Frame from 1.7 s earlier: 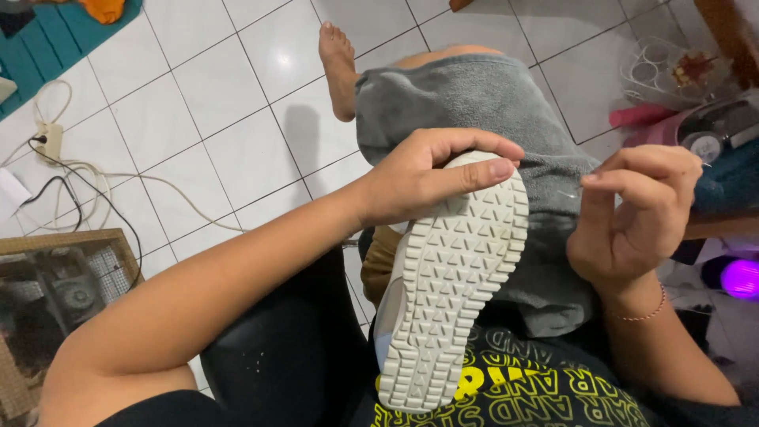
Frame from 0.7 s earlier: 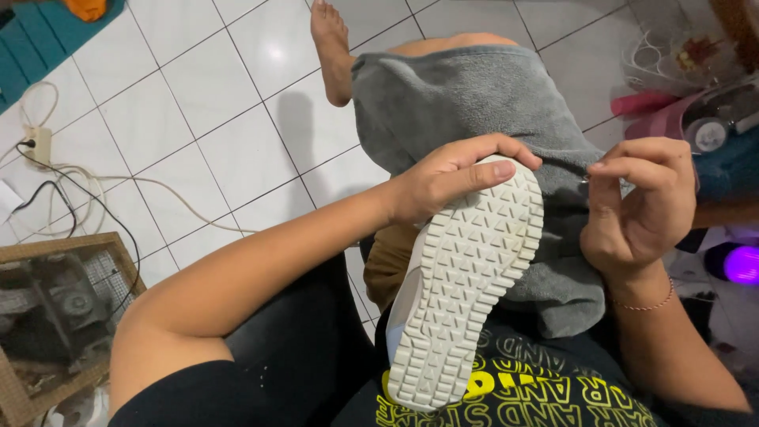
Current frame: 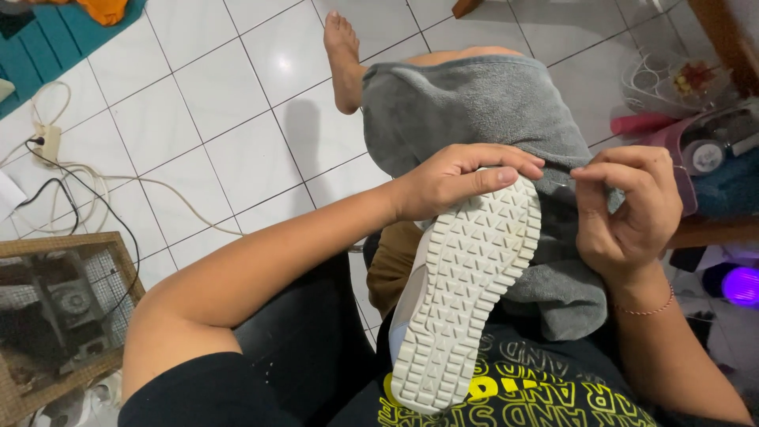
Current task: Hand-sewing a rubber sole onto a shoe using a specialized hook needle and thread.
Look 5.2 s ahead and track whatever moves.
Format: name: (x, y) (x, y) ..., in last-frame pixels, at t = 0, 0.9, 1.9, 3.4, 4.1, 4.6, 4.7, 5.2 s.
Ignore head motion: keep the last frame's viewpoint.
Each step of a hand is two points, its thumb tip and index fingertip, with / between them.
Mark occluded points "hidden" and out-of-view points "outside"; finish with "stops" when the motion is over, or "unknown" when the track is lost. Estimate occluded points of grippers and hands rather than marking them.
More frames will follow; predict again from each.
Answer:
right hand: (588, 166)/(581, 173) (592, 183)/(585, 192) (576, 178)/(567, 187) (575, 179)/(568, 188) (571, 178)/(567, 184) stops

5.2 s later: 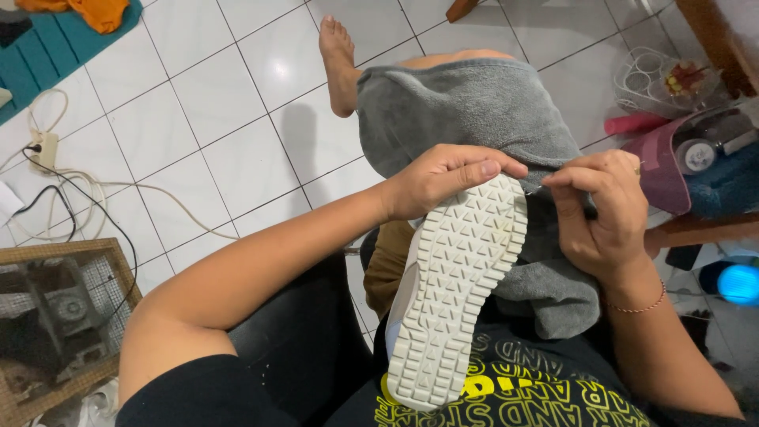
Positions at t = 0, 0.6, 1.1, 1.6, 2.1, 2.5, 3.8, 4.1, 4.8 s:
metal hook needle tool: (589, 173) (589, 173) (596, 172) (585, 186) (604, 195) (604, 191) (605, 197) stops
right hand: (556, 177)/(553, 180) (557, 177)/(552, 180) (570, 173)/(561, 176) (552, 184)/(544, 191) (560, 207)/(541, 217) (551, 209)/(534, 219) (557, 211)/(534, 210) stops

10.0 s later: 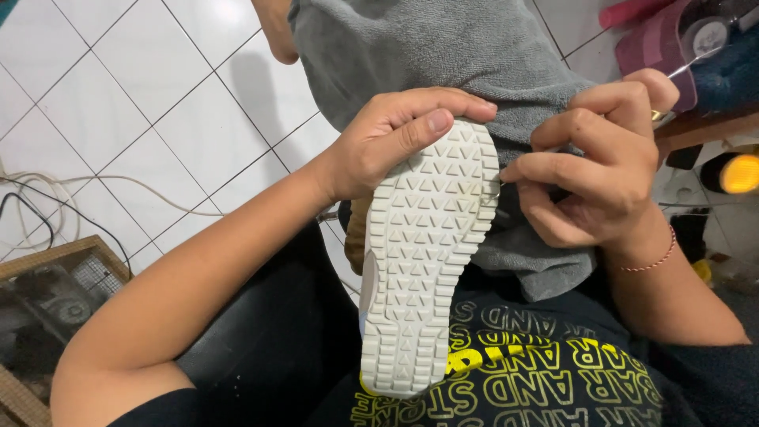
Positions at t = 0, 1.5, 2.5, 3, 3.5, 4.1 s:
white sneaker with treaded rubber sole: (422, 250) (421, 252) (421, 253) (421, 254) (419, 261) (421, 267)
right hand: (529, 161)/(509, 173) (522, 167)/(505, 175) (517, 169)/(500, 178) (518, 175)/(498, 188) (519, 175)/(500, 186) (515, 181)/(501, 192)

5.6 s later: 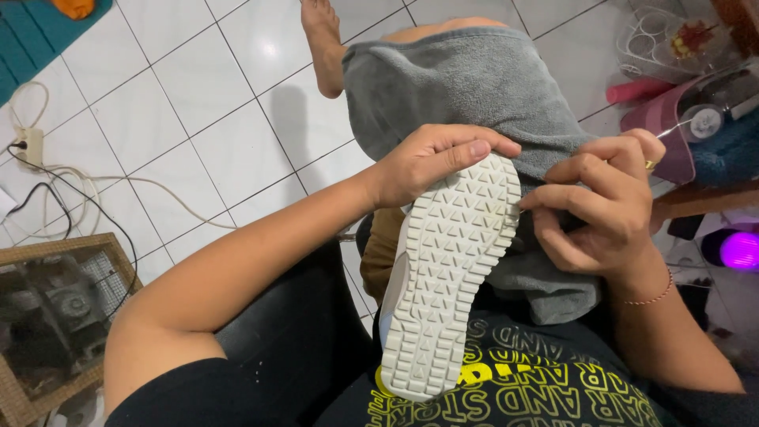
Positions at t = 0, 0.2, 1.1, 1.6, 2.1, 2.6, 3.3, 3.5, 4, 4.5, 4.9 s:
white sneaker with treaded rubber sole: (447, 270) (447, 270) (448, 272) (447, 272) (445, 272) (444, 265) (448, 256) (455, 254) (480, 227) (572, 279) (668, 420)
metal hook needle tool: (599, 168) (598, 169) (600, 168) (595, 175) (597, 172) (604, 173) (626, 189) (730, 194) outside outside outside
gray towel: (479, 107) (479, 107) (479, 107) (479, 107) (479, 107) (479, 107) (479, 107) (479, 107) (658, 209) outside outside
left hand: (486, 146)/(517, 154) (487, 145)/(517, 154) (488, 146)/(518, 153) (488, 147)/(517, 155) (489, 144)/(515, 158) (482, 147)/(512, 157) (484, 146)/(514, 154) (482, 145)/(514, 136) (573, 136)/(629, 122) (744, 309)/outside outside
right hand: (544, 192)/(527, 203) (540, 197)/(525, 209) (541, 194)/(528, 205) (536, 202)/(522, 213) (536, 193)/(526, 207) (543, 193)/(529, 199) (575, 192)/(561, 201) (667, 191)/(690, 175) outside outside outside

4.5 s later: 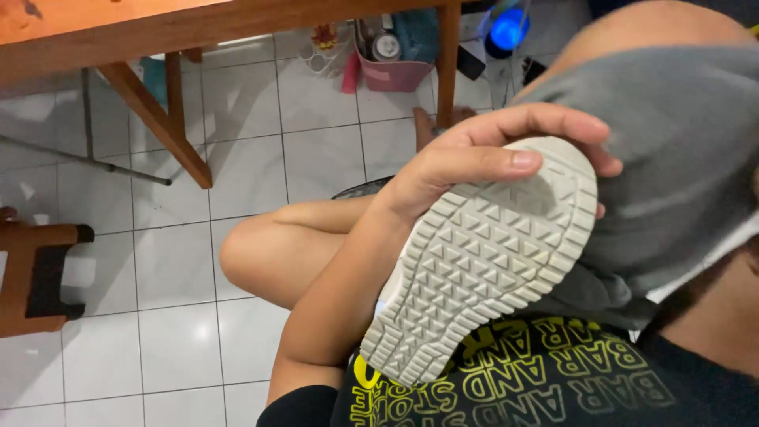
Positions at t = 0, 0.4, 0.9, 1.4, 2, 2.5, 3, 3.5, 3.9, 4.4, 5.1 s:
white sneaker with treaded rubber sole: (480, 255) (608, 256) (574, 243) (536, 238) (495, 239) (530, 226) (525, 222) stops
metal hook needle tool: (639, 27) outside (694, 97) (624, 168) (616, 172) (644, 177) (620, 179) stops
gray towel: (658, 166) (712, 129) (595, 128) stops
left hand: (536, 167)/(597, 133) (639, 165)/(664, 119) (572, 110)/(589, 66) (522, 128)/(526, 74) (464, 221)/(395, 165) (491, 228)/(459, 194) (501, 238)/(463, 209) (487, 234)/(454, 203) stops
right hand: (689, 47)/(682, 53) outside outside (586, 186)/(582, 183) (578, 181)/(571, 188) (614, 190)/(617, 195) (600, 187)/(568, 210) (620, 199)/(554, 218) (620, 195)/(555, 216) (615, 194)/(557, 218) (624, 198)/(556, 223)

